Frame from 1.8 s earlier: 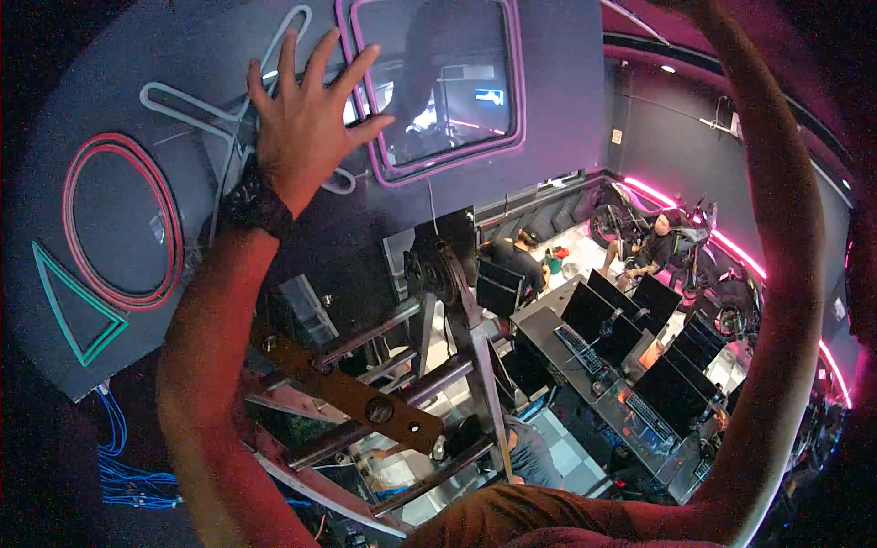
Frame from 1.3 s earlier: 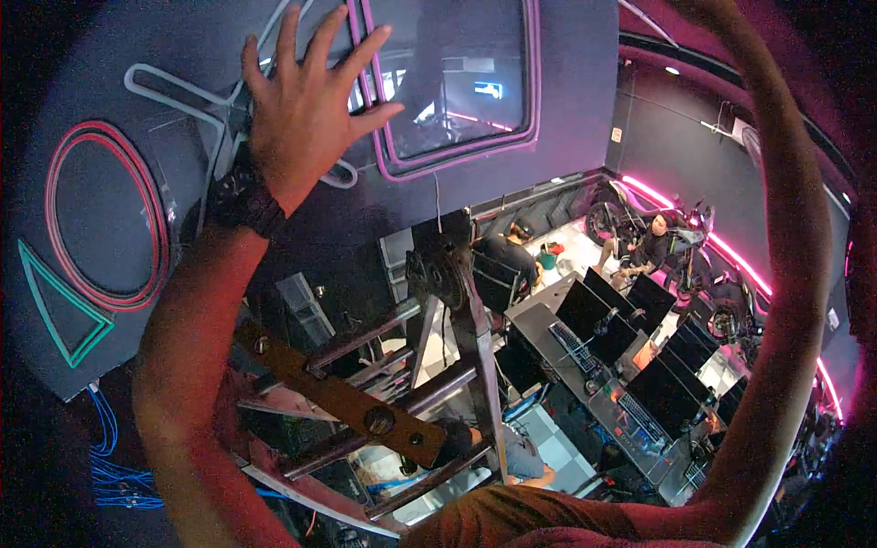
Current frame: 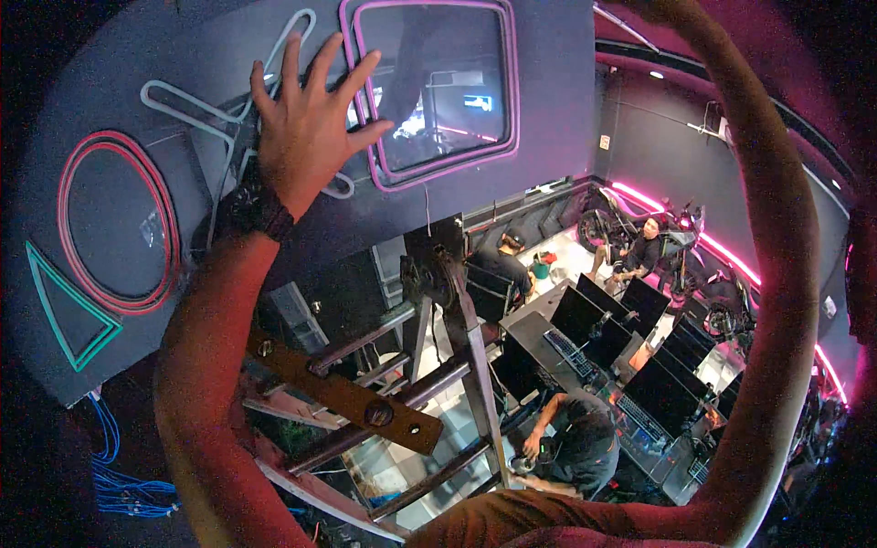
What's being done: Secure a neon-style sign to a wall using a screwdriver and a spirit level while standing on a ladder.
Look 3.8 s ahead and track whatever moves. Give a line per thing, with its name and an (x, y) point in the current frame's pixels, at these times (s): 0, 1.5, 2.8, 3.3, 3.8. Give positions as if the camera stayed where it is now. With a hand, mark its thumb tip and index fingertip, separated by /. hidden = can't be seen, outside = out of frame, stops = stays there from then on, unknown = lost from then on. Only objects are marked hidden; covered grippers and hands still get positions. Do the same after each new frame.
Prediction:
left hand: (382, 121)/(378, 53) (415, 109)/(413, 40) (414, 112)/(414, 41) (418, 110)/(419, 39) (426, 92)/(406, 30)
right hand: outside (647, 5)/(649, 6) outside outside outside

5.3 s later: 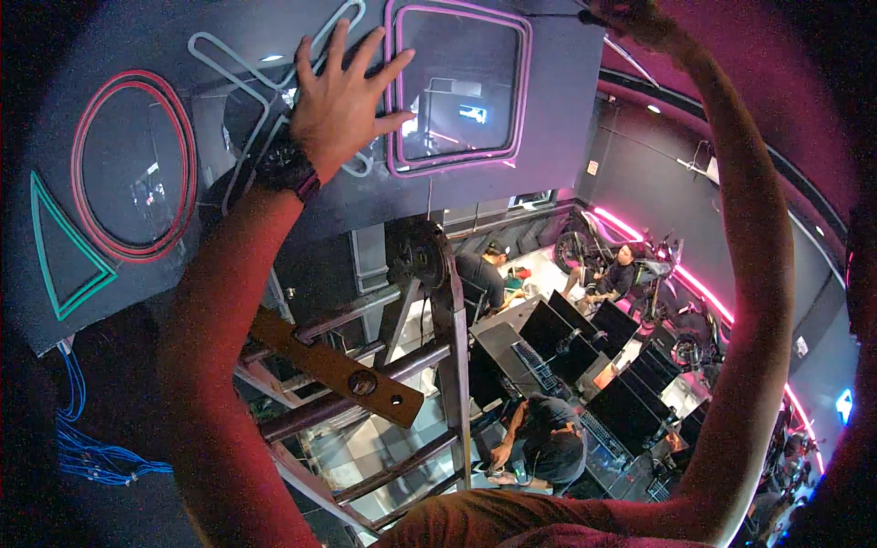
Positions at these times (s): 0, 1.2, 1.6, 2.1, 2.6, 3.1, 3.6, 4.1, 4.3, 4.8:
black and yellow screwdriver: (588, 16) (588, 18) (619, 22) (577, 21) (591, 20) (591, 20) (583, 21) (575, 22) hidden hidden
left hand: (407, 112)/(414, 49) (405, 111)/(413, 52) (430, 105)/(435, 43) (402, 114)/(405, 51) unknown
right hand: (605, 14)/(599, 1) (612, 27)/(616, 20) (646, 38)/(637, 28) (603, 29)/(596, 17) (610, 33)/(596, 15) (612, 22)/(613, 14) (592, 29)/(597, 20) (582, 29)/(570, 9) (600, 22)/(614, 34) (605, 27)/(606, 18)

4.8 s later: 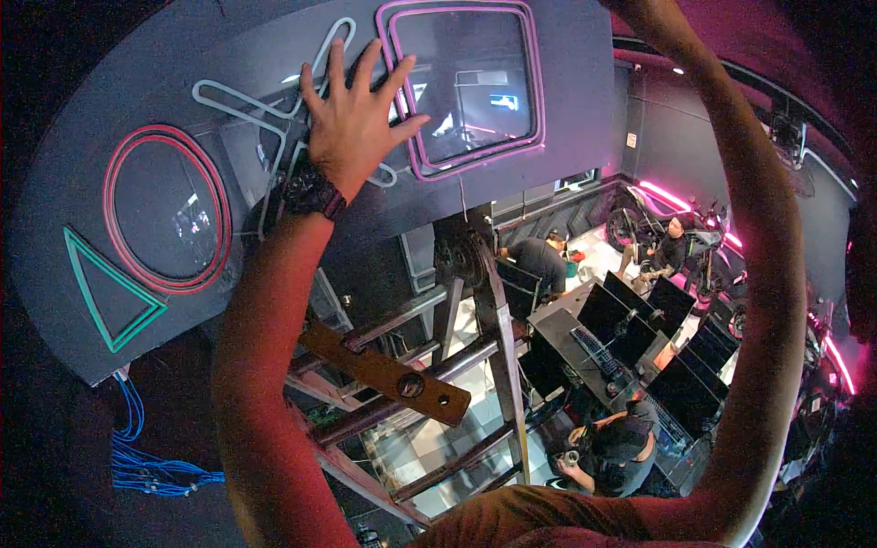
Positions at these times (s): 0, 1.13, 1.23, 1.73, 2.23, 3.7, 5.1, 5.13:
black and yellow screwdriver: hidden hidden hidden hidden (574, 25) (394, 182) (385, 176) (387, 178)
left hand: (422, 116)/(412, 59) (422, 115)/(417, 59) (417, 116)/(413, 60) (419, 115)/(413, 59) (413, 107)/(405, 53) (312, 170)/(311, 112) (170, 265)/(133, 248) (171, 265)/(133, 247)
right hand: outside outside outside/(599, 1) outside/(612, 9) (590, 63)/(587, 58) (363, 212)/(358, 212) (354, 206)/(347, 206) (353, 207)/(347, 206)

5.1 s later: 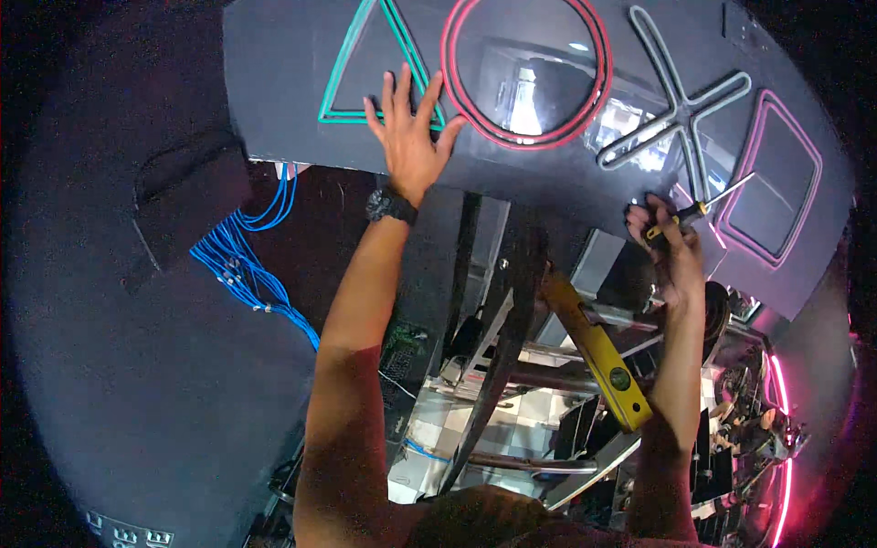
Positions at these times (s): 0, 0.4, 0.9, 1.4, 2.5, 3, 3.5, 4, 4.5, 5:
black and yellow screwdriver: (696, 211) (702, 305) (685, 329) (664, 325) hidden hidden hidden hidden hidden hidden
yellow spirit level: (596, 347) (596, 347) (596, 347) (596, 347) (601, 317) (604, 209) (557, 197) stops
left hand: (465, 120)/(442, 76) (457, 117)/(434, 72) (464, 116)/(439, 70) (464, 112)/(443, 68) (460, 116)/(438, 71) (465, 125)/(435, 72) (460, 188)/(460, 105) (457, 192)/(469, 123) (458, 192)/(461, 119) (458, 190)/(468, 129)
right hand: (663, 211)/(648, 204) (666, 309)/(668, 284) (658, 356)/(669, 324) (648, 354)/(657, 325) (637, 386)/(639, 334) (695, 292)/(688, 237) (639, 240)/(619, 201) (641, 245)/(633, 200) (647, 244)/(638, 200) (644, 239)/(641, 194)

